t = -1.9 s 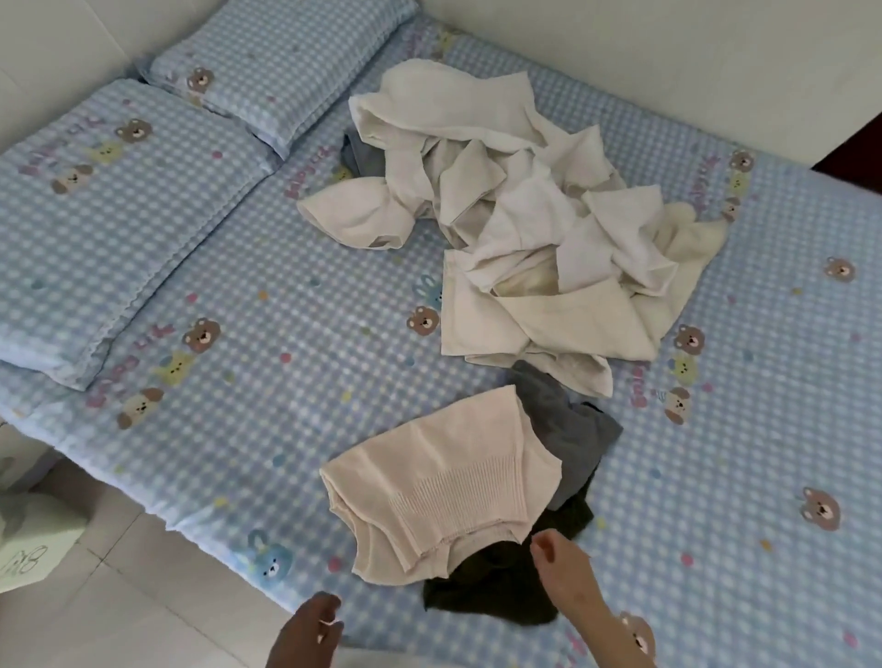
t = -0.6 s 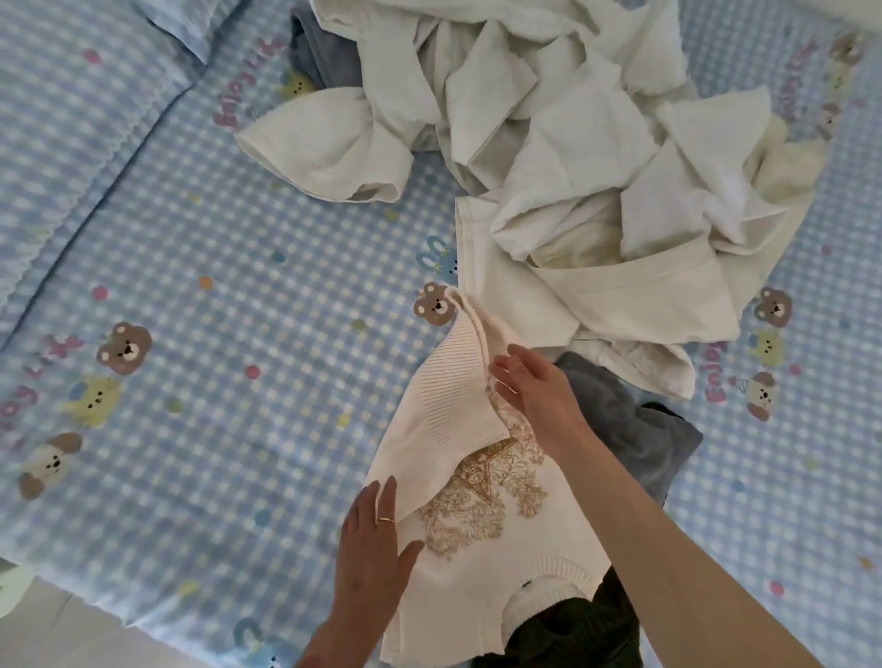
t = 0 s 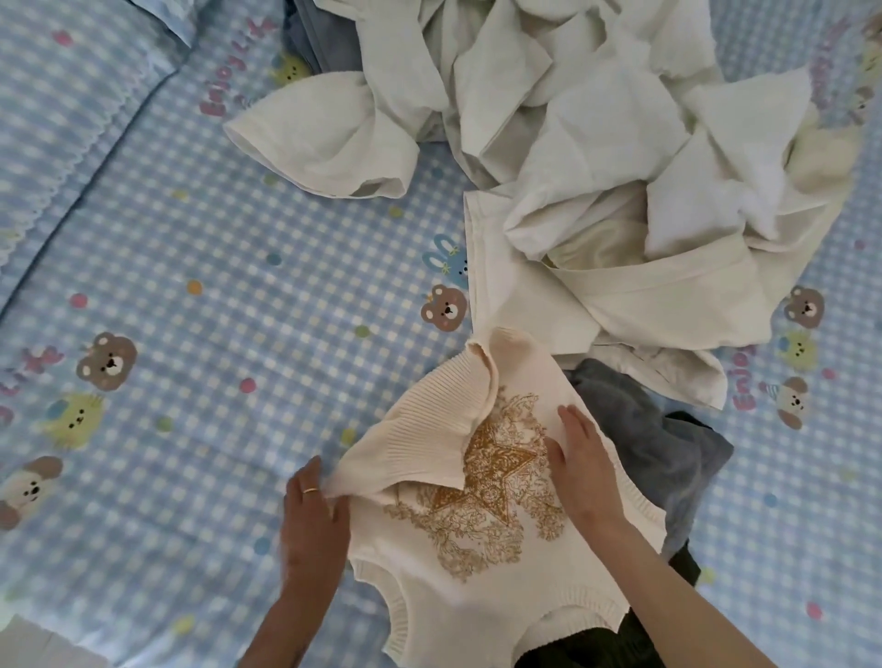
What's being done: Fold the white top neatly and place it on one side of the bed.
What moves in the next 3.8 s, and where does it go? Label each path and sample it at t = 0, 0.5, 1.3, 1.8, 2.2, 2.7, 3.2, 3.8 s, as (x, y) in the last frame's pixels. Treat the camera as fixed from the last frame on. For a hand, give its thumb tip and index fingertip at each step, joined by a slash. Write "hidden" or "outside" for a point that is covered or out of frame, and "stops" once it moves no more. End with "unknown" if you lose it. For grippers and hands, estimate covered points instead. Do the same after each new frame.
cream white knit top: (496, 503) (469, 440) (479, 510) (483, 514) (523, 510) (519, 508) (440, 526) (423, 541)
left hand: (341, 504)/(319, 467) (307, 368)/(315, 361) (403, 576)/(403, 546) (339, 490)/(331, 469) (567, 394)/(569, 362) (532, 397)/(553, 399) (340, 467)/(353, 470) (356, 472)/(345, 472)
right hand: (552, 437)/(564, 405) (495, 280)/(494, 276) (600, 550)/(564, 517) (582, 510)/(585, 479) (580, 492)/(630, 462) (577, 509)/(594, 487) (391, 598)/(403, 544) (468, 512)/(490, 477)

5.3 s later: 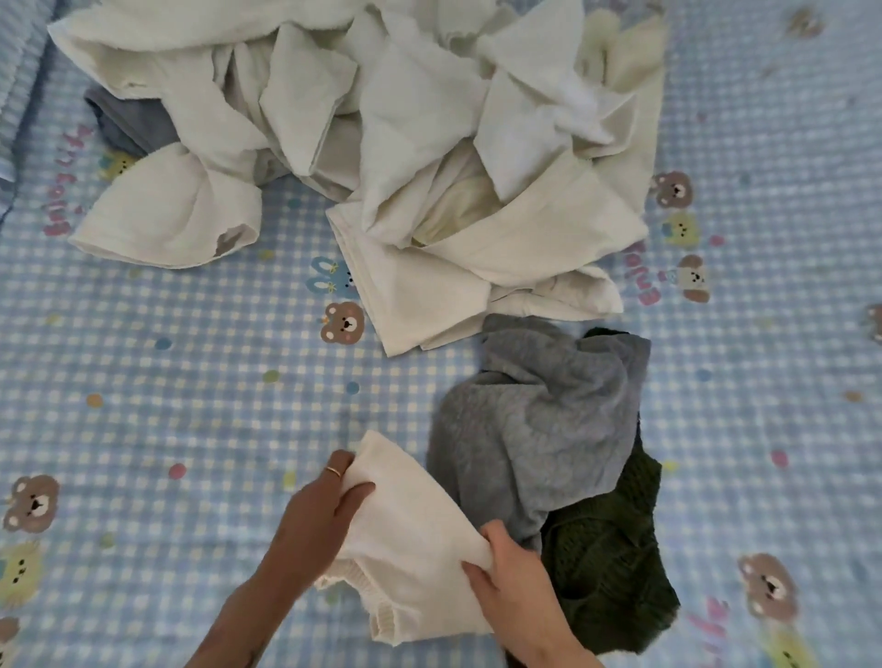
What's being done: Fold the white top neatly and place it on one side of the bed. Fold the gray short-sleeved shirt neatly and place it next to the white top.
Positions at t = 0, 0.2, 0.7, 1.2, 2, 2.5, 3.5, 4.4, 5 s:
cream white knit top: (411, 544) (490, 530) (795, 599) (806, 539) (854, 483) stops
gray cat-print short-sleeved shirt: (540, 420) (540, 420) (540, 420) (540, 420) (535, 442) (508, 548) outside hidden hidden
left hand: (367, 482)/(362, 466) (459, 492)/(453, 479) (812, 552)/(800, 546) (725, 518)/(711, 491) (361, 578)/(389, 545) outside outside unknown
right hand: (462, 559)/(475, 548) (581, 561)/(590, 547) outside outside (646, 441)/(626, 430) outside unknown

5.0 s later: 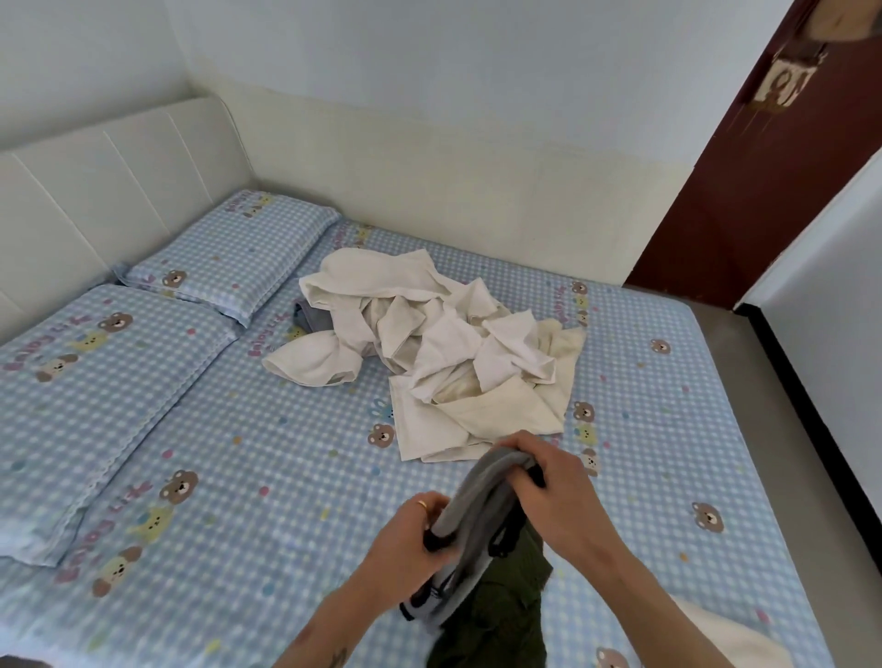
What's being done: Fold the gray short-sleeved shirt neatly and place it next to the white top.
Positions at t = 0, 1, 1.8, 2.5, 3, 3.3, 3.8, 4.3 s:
gray cat-print short-sleeved shirt: (471, 530) (515, 507) (480, 504) outside outside (375, 640) (394, 522) (392, 532)
left hand: (463, 545)/(462, 521) (370, 507)/(383, 507) (300, 441)/(314, 445) (182, 616)/(202, 588) (181, 603)/(172, 618) (265, 514)/(255, 527) (334, 443)/(325, 450) (337, 448)/(330, 449)
right hand: (507, 460)/(488, 459) (629, 425)/(628, 434) (672, 468)/(664, 473) outside (643, 666)/outside (546, 545)/(543, 560) (494, 459)/(493, 467) (486, 460)/(488, 467)

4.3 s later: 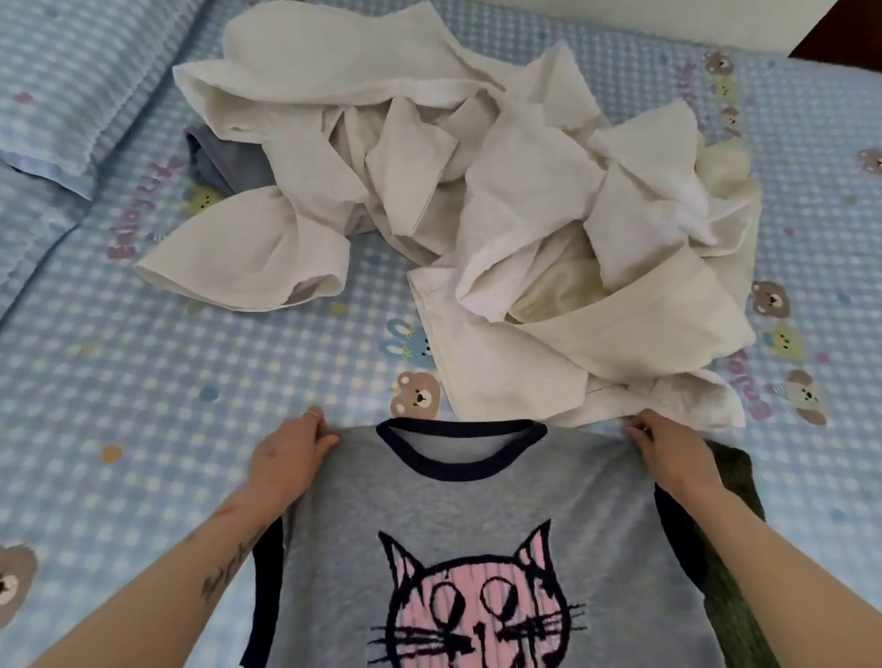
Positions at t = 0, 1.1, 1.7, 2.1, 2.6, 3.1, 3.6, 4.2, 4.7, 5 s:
gray cat-print short-sleeved shirt: (475, 592) outside outside outside outside (484, 629) (473, 572) (456, 569) (465, 530) (533, 565)
left hand: (334, 432)/(319, 440) outside outside outside outside (263, 616)/(294, 597) (253, 484)/(280, 490) (209, 494)/(219, 457) (563, 529)/(610, 504) (625, 447)/(677, 424)
right hand: (629, 425)/(633, 436) outside outside outside outside (714, 570)/(696, 556) (648, 436)/(644, 443) (663, 483)/(675, 467) (693, 659)/(679, 606) (670, 652)/(691, 604)

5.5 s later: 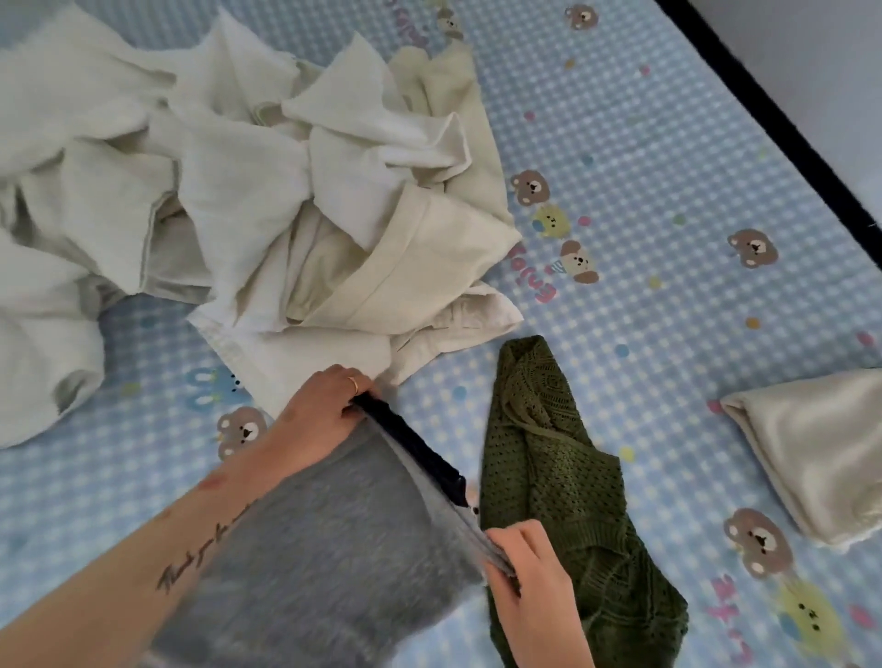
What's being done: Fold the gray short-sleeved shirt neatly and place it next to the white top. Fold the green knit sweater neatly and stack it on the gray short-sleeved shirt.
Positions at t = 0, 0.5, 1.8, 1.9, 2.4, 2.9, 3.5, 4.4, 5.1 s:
gray cat-print short-sleeved shirt: (331, 551) (262, 623) (366, 557) (387, 565) (625, 524) (858, 399) (774, 388) stops
green knit sweater: (572, 510) (572, 510) (572, 510) (572, 510) (572, 510) (572, 510) (572, 510) (579, 558) outside
left hand: (359, 409)/(376, 403) (64, 667)/(101, 621) (358, 660)/outside outside (562, 559)/(553, 582) (859, 428)/(849, 438) (714, 579)/(686, 545) outside unknown
right hand: (483, 558)/(478, 540) outside (397, 510)/(412, 527) (426, 509)/(439, 527) (746, 459)/(740, 475) outside (866, 479)/(851, 443) (650, 512)/(618, 504) unknown

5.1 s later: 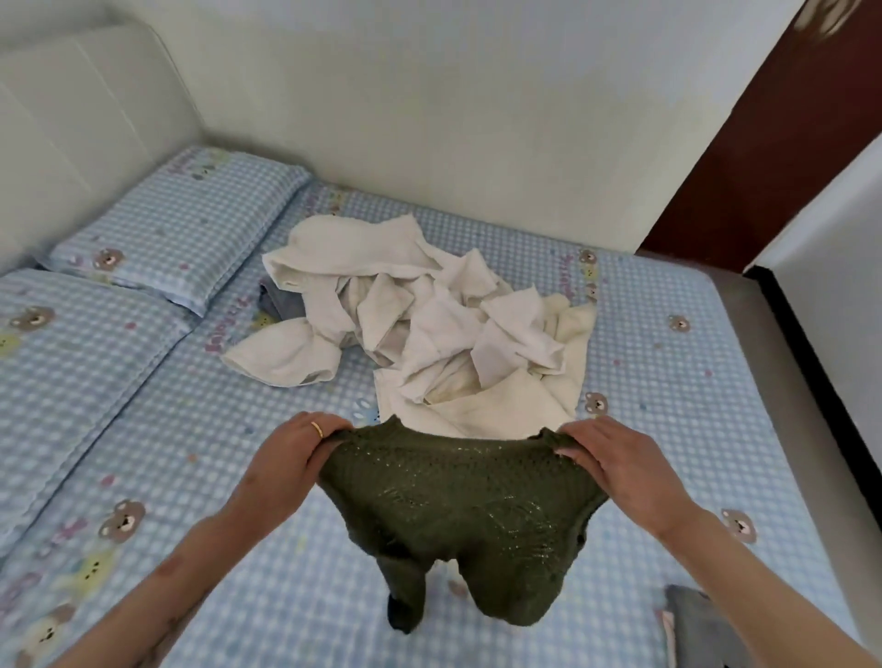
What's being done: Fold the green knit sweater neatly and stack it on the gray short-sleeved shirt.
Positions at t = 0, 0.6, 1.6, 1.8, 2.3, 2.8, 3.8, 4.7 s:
green knit sweater: (462, 503) (420, 446) (419, 610) (419, 610) (423, 567) (424, 560) (426, 539) (420, 598)
left hand: (332, 440)/(351, 432) (314, 492)/(330, 492) outside (344, 605)/(330, 621) (378, 461)/(383, 445) (371, 465)/(367, 459) (387, 434)/(382, 434) outside
right hand: (565, 442)/(561, 431) (522, 489)/(524, 495) outside/(461, 633) (486, 614)/(492, 586) (486, 483)/(483, 464) (482, 480)/(488, 477) (473, 453)/(476, 452) outside

